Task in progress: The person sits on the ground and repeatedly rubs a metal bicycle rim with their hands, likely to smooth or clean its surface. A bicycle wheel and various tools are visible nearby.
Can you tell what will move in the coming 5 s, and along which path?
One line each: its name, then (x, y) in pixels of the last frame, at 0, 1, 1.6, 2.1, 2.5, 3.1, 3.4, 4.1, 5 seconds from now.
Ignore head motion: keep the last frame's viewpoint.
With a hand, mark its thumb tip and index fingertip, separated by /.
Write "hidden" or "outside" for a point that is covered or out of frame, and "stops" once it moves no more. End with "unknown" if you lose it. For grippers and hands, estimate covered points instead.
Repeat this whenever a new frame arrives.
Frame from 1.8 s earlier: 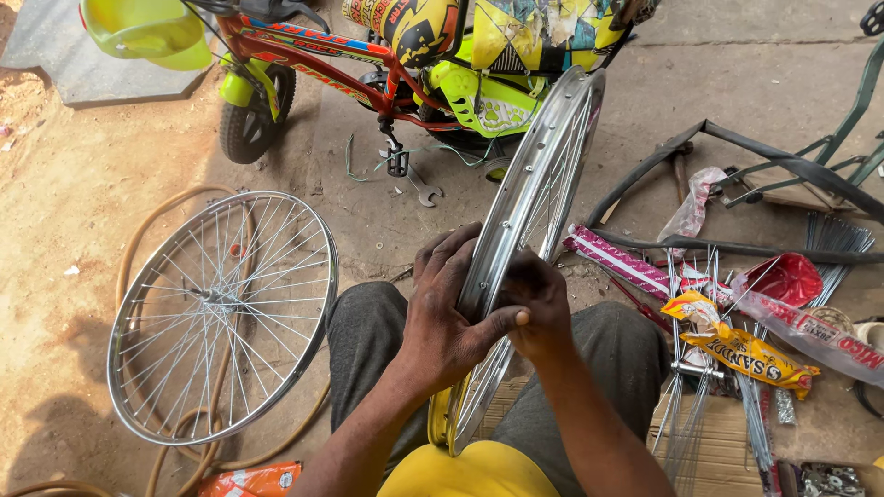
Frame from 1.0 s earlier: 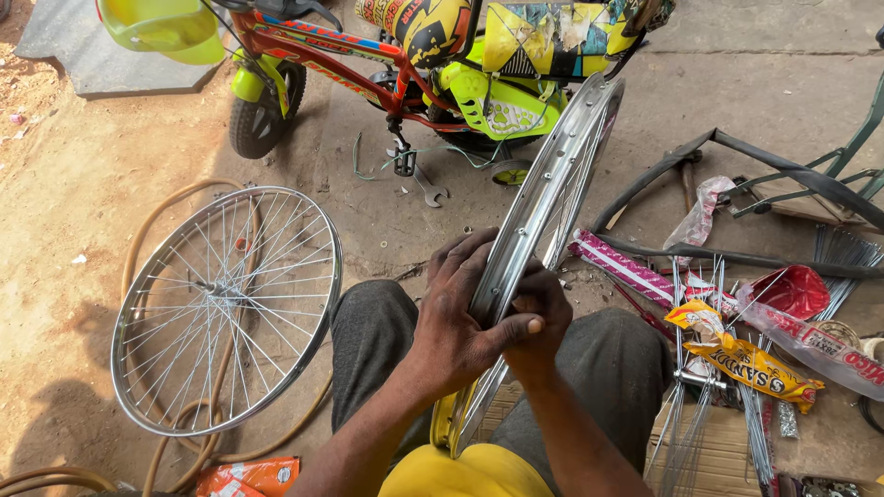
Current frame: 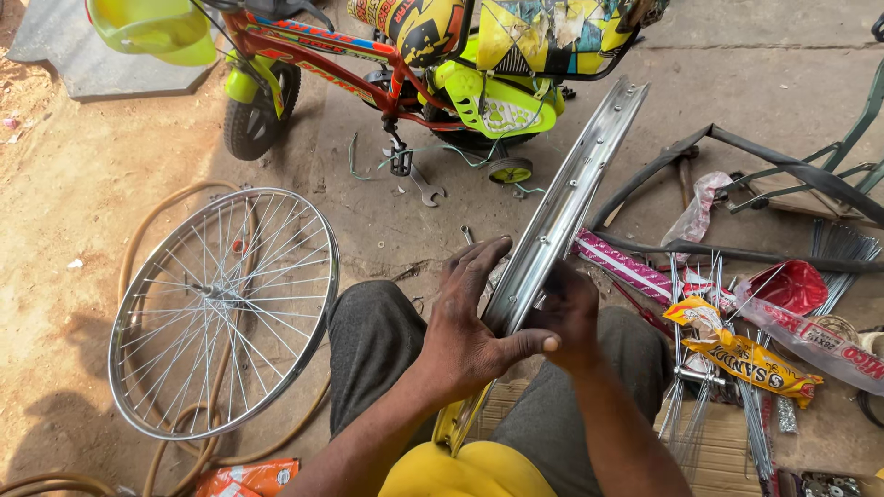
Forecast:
silver spoked bicycle wheel rim: (539, 260) (531, 261) (524, 263) (522, 262) (557, 255) (551, 251) (542, 247) (560, 246) (568, 235)
left hand: (557, 354)/(501, 241) (541, 351)/(502, 248) (529, 342)/(492, 262) (511, 344)/(489, 273) (534, 364)/(502, 288) (509, 304)/(511, 273) (507, 298)/(501, 267) (539, 332)/(497, 267) (545, 330)/(515, 306)
right hand: (513, 304)/(524, 269) (497, 309)/(491, 296) (522, 317)/(511, 272) (503, 314)/(516, 298) (564, 321)/(577, 316) (537, 314)/(537, 298) (503, 302)/(505, 292) (527, 315)/(531, 286) (523, 321)/(524, 292)

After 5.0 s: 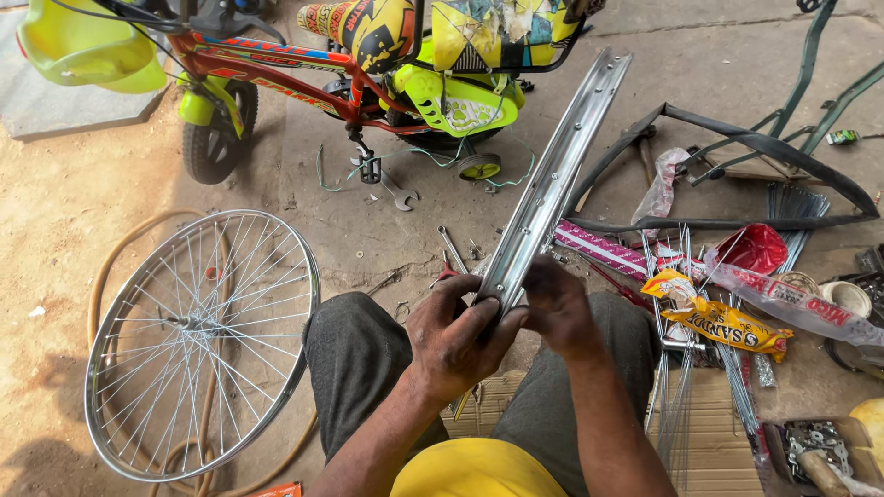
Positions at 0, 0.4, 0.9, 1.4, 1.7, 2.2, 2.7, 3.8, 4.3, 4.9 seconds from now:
silver spoked bicycle wheel rim: (536, 221) (534, 219) (521, 213) (515, 220) (511, 219) (505, 221) (513, 221) (532, 220) (540, 223) (531, 220)
left hand: (524, 314)/(493, 294) (519, 309)/(492, 284) (515, 311)/(473, 296) (476, 287)/(477, 258) (481, 294)/(479, 255) (495, 303)/(468, 239) (504, 306)/(476, 242) (542, 326)/(506, 247) (551, 328)/(515, 249) (542, 317)/(506, 241)
right hand: (503, 310)/(501, 281) (509, 299)/(509, 281) (500, 285)/(506, 265) (516, 287)/(505, 262) (494, 306)/(506, 287) (488, 307)/(496, 285) (508, 283)/(511, 266) (512, 315)/(516, 285) (530, 313)/(528, 285) (525, 294)/(528, 268)

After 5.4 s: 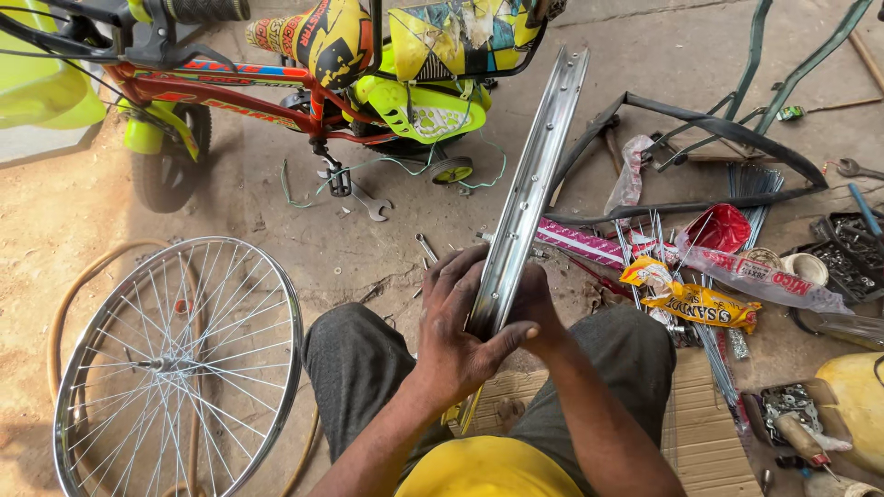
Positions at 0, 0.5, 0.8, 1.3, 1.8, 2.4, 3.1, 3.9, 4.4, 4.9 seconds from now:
silver spoked bicycle wheel rim: (519, 228) (506, 235) (500, 237) (493, 244) (496, 252) (480, 255) (482, 263) (481, 275) (486, 292) (523, 298)
left hand: (536, 332)/(495, 256) (529, 334)/(487, 257) (521, 332)/(479, 255) (503, 340)/(464, 271) (520, 330)/(481, 256) (464, 310)/(461, 275) (439, 301)/(446, 281) (451, 296)/(476, 299) (479, 311)/(502, 315) (503, 336)/(528, 319)
right hand: (482, 313)/(477, 298) (479, 305)/(490, 282) (501, 304)/(493, 271) (482, 327)/(474, 289) (495, 301)/(492, 272) (484, 304)/(490, 289) (459, 310)/(473, 303) (489, 333)/(496, 328) (510, 330)/(513, 323) (523, 326)/(525, 314)

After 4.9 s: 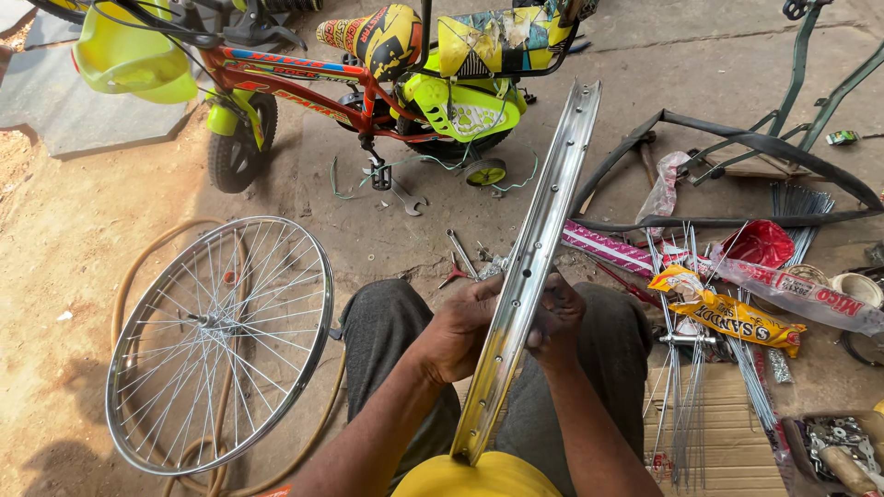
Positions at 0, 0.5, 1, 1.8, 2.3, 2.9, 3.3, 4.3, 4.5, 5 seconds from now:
silver spoked bicycle wheel rim: (528, 268) (512, 260) (485, 260) (475, 246) (491, 249) (507, 245) (508, 244) (512, 244) (509, 245) (518, 252)
left hand: (505, 296)/(530, 285) (517, 335)/(480, 289) (502, 333)/(442, 259) (502, 332)/(445, 253) (518, 340)/(464, 256) (532, 327)/(480, 250) (535, 331)/(485, 248) (544, 342)/(490, 249) stops
right hand: (528, 299)/(531, 287) (506, 317)/(506, 299) (491, 323)/(478, 300) (483, 319)/(475, 292) (491, 306)/(484, 278) (490, 316)/(485, 284) (507, 319)/(509, 303) (486, 295)/(498, 264) (499, 315)/(496, 284) (485, 314)/(489, 282)

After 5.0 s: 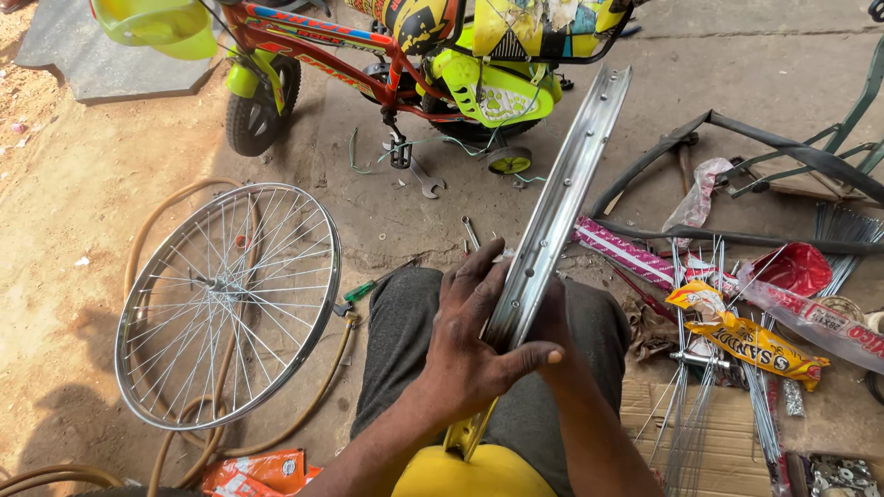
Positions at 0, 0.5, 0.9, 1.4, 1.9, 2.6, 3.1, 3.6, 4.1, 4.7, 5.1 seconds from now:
silver spoked bicycle wheel rim: (536, 257) (524, 257) (523, 256) (519, 252) (522, 255) (528, 262) (539, 258) (536, 247) (535, 239) (535, 236) (522, 241)
left hand: (557, 364)/(510, 257) (550, 365)/(504, 253) (550, 354)/(501, 249) (543, 356)/(498, 247) (501, 295)/(504, 257) (504, 301)/(505, 259) (528, 375)/(489, 290) (539, 320)/(518, 233) (556, 329)/(522, 228) (552, 319)/(518, 223) (526, 326)/(500, 240)
right hand: (493, 316)/(501, 282) (507, 306)/(515, 272) (514, 295)/(517, 253) (512, 302)/(502, 271) (500, 304)/(511, 284) (494, 298)/(503, 284) (522, 302)/(527, 279) (544, 297)/(537, 270) (509, 281)/(535, 257) (506, 271)/(524, 244) (514, 303)/(510, 267)

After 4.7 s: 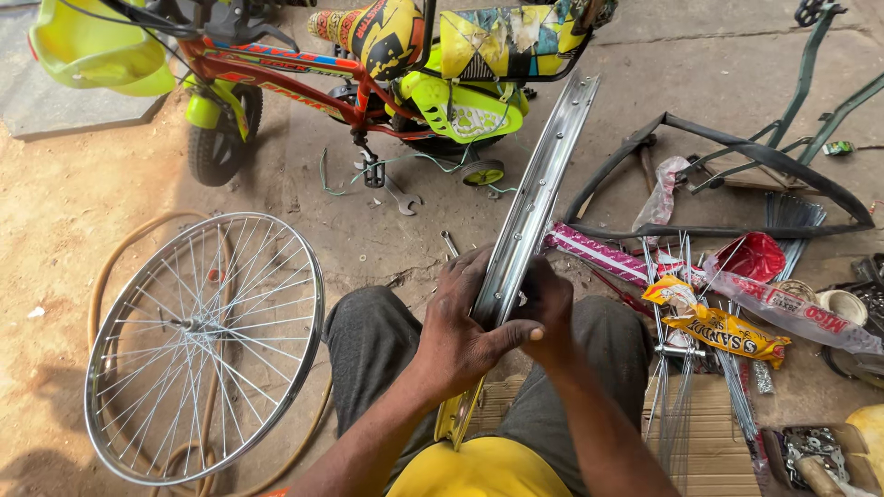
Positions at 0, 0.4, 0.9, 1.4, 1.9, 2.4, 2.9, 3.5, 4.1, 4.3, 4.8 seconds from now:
silver spoked bicycle wheel rim: (517, 255) (504, 261) (497, 263) (508, 264) (510, 257) (491, 283) (480, 287) (495, 288) (479, 282) (475, 283) (500, 287)
left hand: (542, 336)/(500, 246) (518, 345)/(485, 263) (513, 334)/(472, 259) (474, 341)/(467, 314) (496, 352)/(455, 292) (517, 346)/(468, 263) (509, 366)/(442, 269) (525, 387)/(479, 282) (498, 371)/(461, 262) (493, 372)/(460, 261) (465, 334)/(477, 297)
right hand: (491, 291)/(505, 262) (501, 321)/(494, 285) (508, 327)/(482, 305) (515, 313)/(522, 302) (509, 284)/(515, 271) (478, 310)/(490, 271) (485, 342)/(473, 324) (494, 333)/(476, 305) (486, 334)/(471, 304) (465, 328)/(474, 280) (478, 346)/(473, 329)

